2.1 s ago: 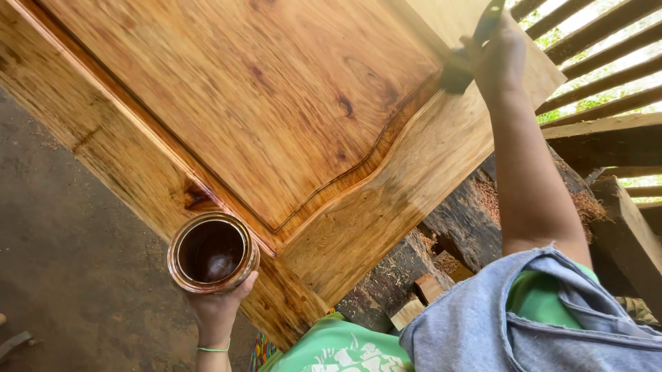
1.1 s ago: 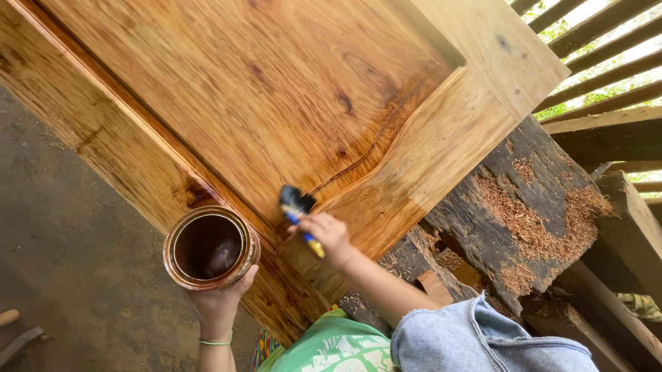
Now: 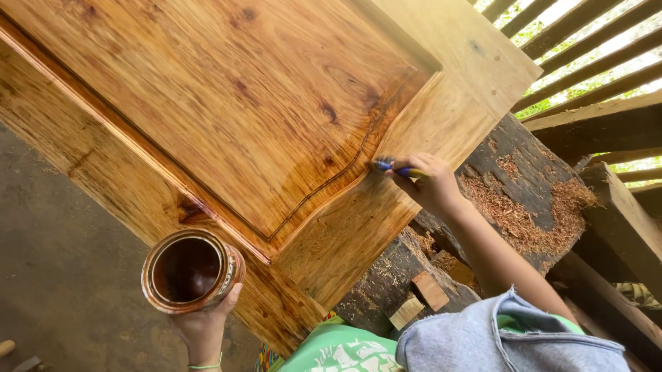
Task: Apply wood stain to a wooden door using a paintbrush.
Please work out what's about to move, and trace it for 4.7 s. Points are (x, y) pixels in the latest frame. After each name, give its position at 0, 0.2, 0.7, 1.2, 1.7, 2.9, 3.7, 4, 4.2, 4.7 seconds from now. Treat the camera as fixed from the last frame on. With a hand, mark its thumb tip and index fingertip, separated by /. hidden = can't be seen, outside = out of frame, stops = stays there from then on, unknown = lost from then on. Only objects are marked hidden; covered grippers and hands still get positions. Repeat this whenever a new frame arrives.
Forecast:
open can of wood stain: (192, 271) (195, 272) (208, 263) (211, 268) (211, 258) (147, 284) outside outside outside outside
blue and yellow paintbrush: (393, 167) (418, 140) (386, 212) (527, 114) (351, 251) (324, 192) (236, 222) (191, 209) (156, 174) (31, 81)
left hand: (238, 288)/(176, 265) (241, 289)/(181, 263) (251, 284)/(192, 256) (254, 286)/(195, 254) (256, 285)/(194, 247) (194, 306)/(131, 275) outside outside outside outside
right hand: (393, 168)/(396, 164) (423, 132)/(428, 128) (379, 217)/(382, 212) (520, 103)/(519, 116) (351, 248)/(359, 250) (318, 201)/(318, 196) (232, 226)/(234, 222) (186, 213)/(188, 206) (151, 180)/(155, 170) (29, 91)/(26, 78)

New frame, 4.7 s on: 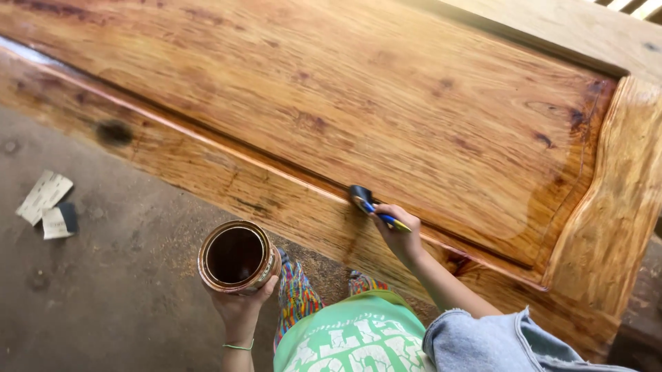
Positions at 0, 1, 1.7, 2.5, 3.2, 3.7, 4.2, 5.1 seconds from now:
open can of wood stain: (238, 258) (274, 80) (299, 23) (302, 27) stops
blue and yellow paintbrush: (376, 210) (260, 60) outside outside (435, 23) (494, 22) (626, 69) outside
left hand: (273, 280)/(219, 256) (282, 115)/(257, 57) (311, 62)/(277, 17) (319, 67)/(281, 18) (318, 56)/(284, 23) (324, 63)/(298, 26) (323, 56)/(302, 16) (323, 58)/(303, 17)
right hand: (373, 217)/(375, 209) (252, 57)/(257, 47) outside outside (450, 46)/(443, 51) (484, 27)/(493, 23) (626, 64)/(632, 63) outside

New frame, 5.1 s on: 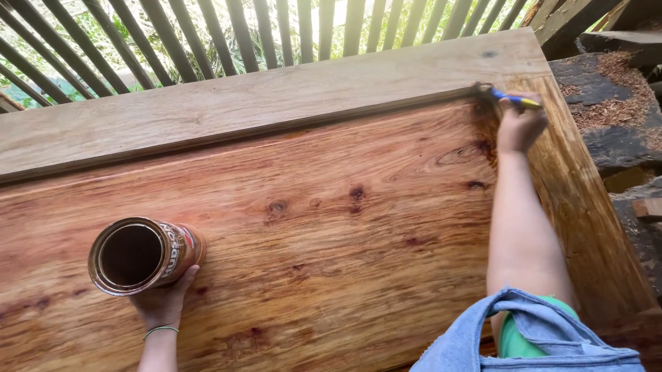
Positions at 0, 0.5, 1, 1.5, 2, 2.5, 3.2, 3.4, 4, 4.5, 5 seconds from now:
open can of wood stain: (145, 256) (144, 253) (142, 256) (141, 256) (142, 255) (145, 249) (119, 284) (69, 289) outside outside outside
blue and yellow paintbrush: (503, 97) (327, 111) (464, 84) (313, 116) (430, 105) (148, 179) (61, 293) outside outside outside (147, 176)
left hand: (195, 269)/(137, 249) (194, 269)/(142, 250) (193, 270)/(137, 248) (192, 271)/(141, 251) (195, 271)/(139, 253) (160, 278)/(137, 257) (151, 321)/(82, 280) (106, 328)/(32, 290) (39, 327)/outside (28, 326)/outside (17, 321)/outside
right hand: (503, 87)/(507, 89) (340, 100)/(338, 101) (457, 80)/(461, 79) (317, 110)/(320, 108) (426, 95)/(427, 102) (142, 154)/(161, 151) (43, 306)/(74, 288) outside outside outside (172, 172)/(174, 181)

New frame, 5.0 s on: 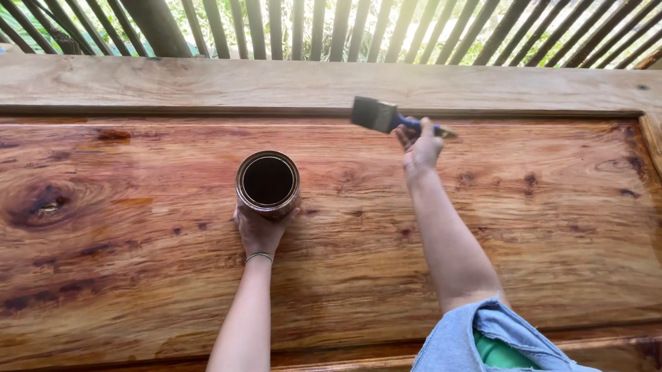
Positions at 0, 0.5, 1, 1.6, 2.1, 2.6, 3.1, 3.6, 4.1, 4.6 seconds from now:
open can of wood stain: (268, 185) (261, 188) (262, 186) (259, 187) (263, 186) (257, 189) (255, 192) (256, 189) (276, 187) (284, 195)
blue and yellow paintbrush: (397, 120) (468, 115) (419, 119) (478, 108) (398, 111) (518, 109) (511, 110) (431, 109) (402, 115) (270, 111)
left hand: (304, 209)/(242, 190) (303, 208)/(246, 192) (305, 207)/(250, 190) (300, 207)/(245, 191) (303, 208)/(246, 192) (299, 208)/(244, 193) (300, 213)/(249, 194) (299, 213)/(245, 197) (300, 215)/(250, 188) (283, 234)/(232, 195)
right hand: (425, 119)/(419, 127) (478, 113)/(492, 114) (424, 117)/(428, 120) (480, 99)/(501, 94) (399, 94)/(411, 89) (531, 94)/(542, 96) (535, 99)/(540, 104) (432, 90)/(430, 104) (403, 98)/(416, 103) (269, 94)/(283, 96)

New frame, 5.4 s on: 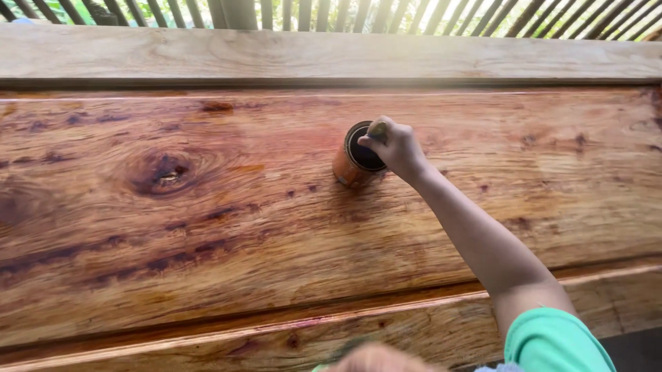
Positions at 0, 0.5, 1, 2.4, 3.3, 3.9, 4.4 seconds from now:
blue and yellow paintbrush: (376, 135) (411, 118) (426, 121) (465, 71) (179, 59) (218, 66) (257, 74)
right hand: (361, 140)/(370, 134) (412, 100)/(423, 103) (458, 94)/(459, 105) (474, 68)/(482, 70) (182, 56)/(190, 53) (224, 61)/(231, 64) (251, 62)/(258, 65)

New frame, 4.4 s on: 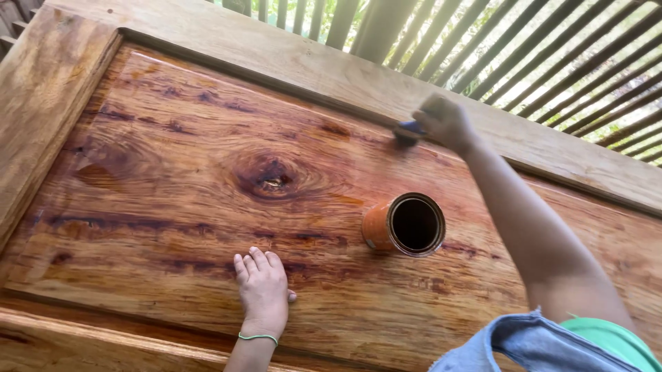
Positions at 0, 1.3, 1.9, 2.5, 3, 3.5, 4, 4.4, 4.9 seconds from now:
open can of wood stain: (405, 224) (405, 224) (405, 224) (404, 226) (399, 219) (384, 208) (385, 207) stops
blue and yellow paintbrush: (416, 127) (458, 144) (502, 178) (630, 278) (479, 235) (410, 209) (419, 207) (421, 201) (478, 208)
left hand: (287, 293)/(263, 251) (290, 293)/(265, 257) (361, 279)/(326, 222) (413, 261)/(378, 220) (405, 255)/(373, 211) (401, 237)/(361, 204) (400, 237)/(360, 205) (399, 238)/(359, 205) (404, 237)/(363, 204)
right hand: (416, 115)/(421, 119) (483, 141)/(482, 139) (532, 177)/(531, 176) outside (482, 222)/(484, 216) (398, 214)/(406, 209) (405, 210)/(414, 205) (403, 202)/(411, 196) (475, 196)/(481, 191)

